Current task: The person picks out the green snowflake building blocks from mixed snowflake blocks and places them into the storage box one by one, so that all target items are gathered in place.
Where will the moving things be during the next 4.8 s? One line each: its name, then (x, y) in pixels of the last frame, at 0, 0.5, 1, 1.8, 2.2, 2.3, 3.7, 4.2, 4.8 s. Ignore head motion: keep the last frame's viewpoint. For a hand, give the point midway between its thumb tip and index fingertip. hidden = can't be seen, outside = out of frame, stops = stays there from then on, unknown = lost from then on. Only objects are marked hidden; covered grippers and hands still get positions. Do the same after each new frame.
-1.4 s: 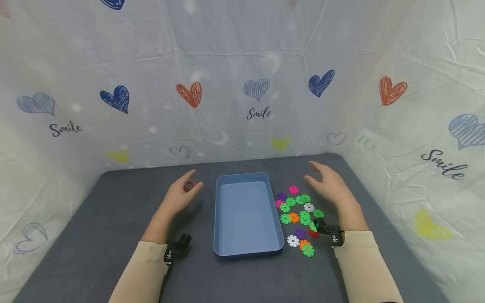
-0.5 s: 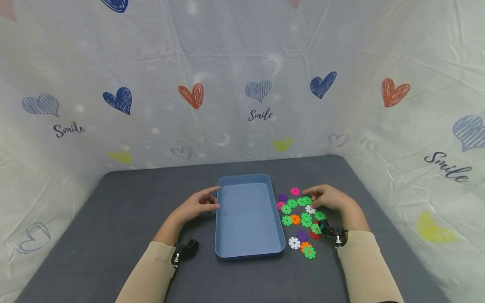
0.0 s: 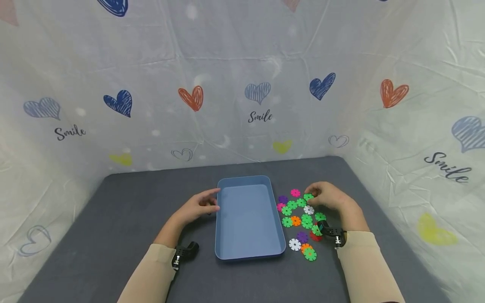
green snowflake block: (308, 198) (293, 176) (264, 182) (228, 238) (226, 253) stops
right hand: (304, 198) (290, 178) (263, 183) (227, 239) (226, 255) (226, 254) (289, 184) (299, 196) (301, 205)

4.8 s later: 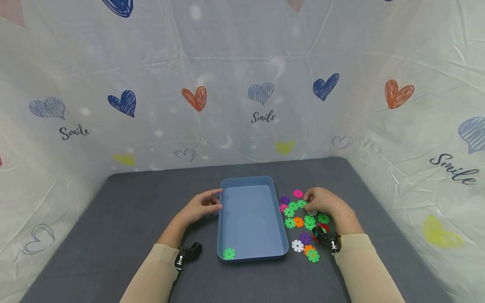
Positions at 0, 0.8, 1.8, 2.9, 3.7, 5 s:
green snowflake block: (302, 204) (297, 199) (245, 204) (229, 239) stops
right hand: (304, 207) (299, 198) (246, 203) (232, 233) (268, 190) (290, 207)

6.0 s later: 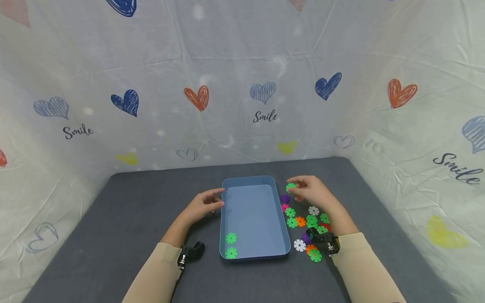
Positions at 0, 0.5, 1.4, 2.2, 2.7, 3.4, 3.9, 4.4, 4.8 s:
green snowflake block: (291, 187) (267, 181) (236, 222) (231, 225) stops
green snowflake block: (290, 212) (290, 212) (290, 212) (290, 212) (290, 212) (290, 212) (291, 211) (294, 200) (280, 189)
right hand: (286, 186) (265, 181) (234, 222) (242, 202) (267, 184) (285, 205) (290, 212) (294, 201) (278, 186)

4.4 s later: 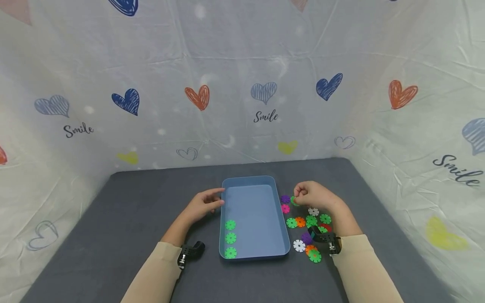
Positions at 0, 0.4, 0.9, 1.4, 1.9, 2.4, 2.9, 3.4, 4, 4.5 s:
green snowflake block: (294, 200) (280, 189) (247, 188) (233, 208) (230, 217) (230, 213) stops
green snowflake block: (292, 222) (292, 222) (292, 222) (292, 222) (292, 222) (292, 222) (292, 222) (292, 222) (288, 208) (289, 190)
right hand: (294, 201) (279, 186) (247, 187) (232, 207) (232, 210) (230, 213) (245, 193) (285, 215) (288, 211) (285, 193)

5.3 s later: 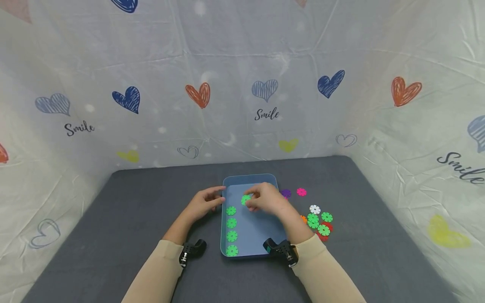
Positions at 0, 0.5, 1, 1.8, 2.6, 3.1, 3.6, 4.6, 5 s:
green snowflake block: (246, 199) (240, 206) (234, 202) stops
green snowflake block: (327, 217) (327, 217) (327, 217) (327, 217) (326, 216) (329, 213) (301, 195) (249, 249) (250, 249)
right hand: (243, 199) (243, 201) (237, 205) (248, 192) (322, 214) (327, 213) (297, 192) (247, 251) (265, 219)

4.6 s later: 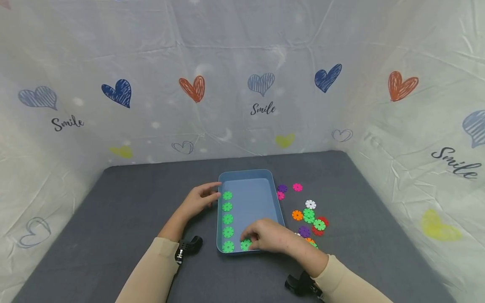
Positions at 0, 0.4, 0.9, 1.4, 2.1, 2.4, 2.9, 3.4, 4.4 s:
green snowflake block: (309, 218) (309, 218) (309, 218) (313, 208) (265, 198) (250, 220) (245, 229) stops
right hand: (243, 247) (261, 215) (304, 213) (312, 211) (261, 199) (246, 220) (243, 232) (268, 200) (306, 204)

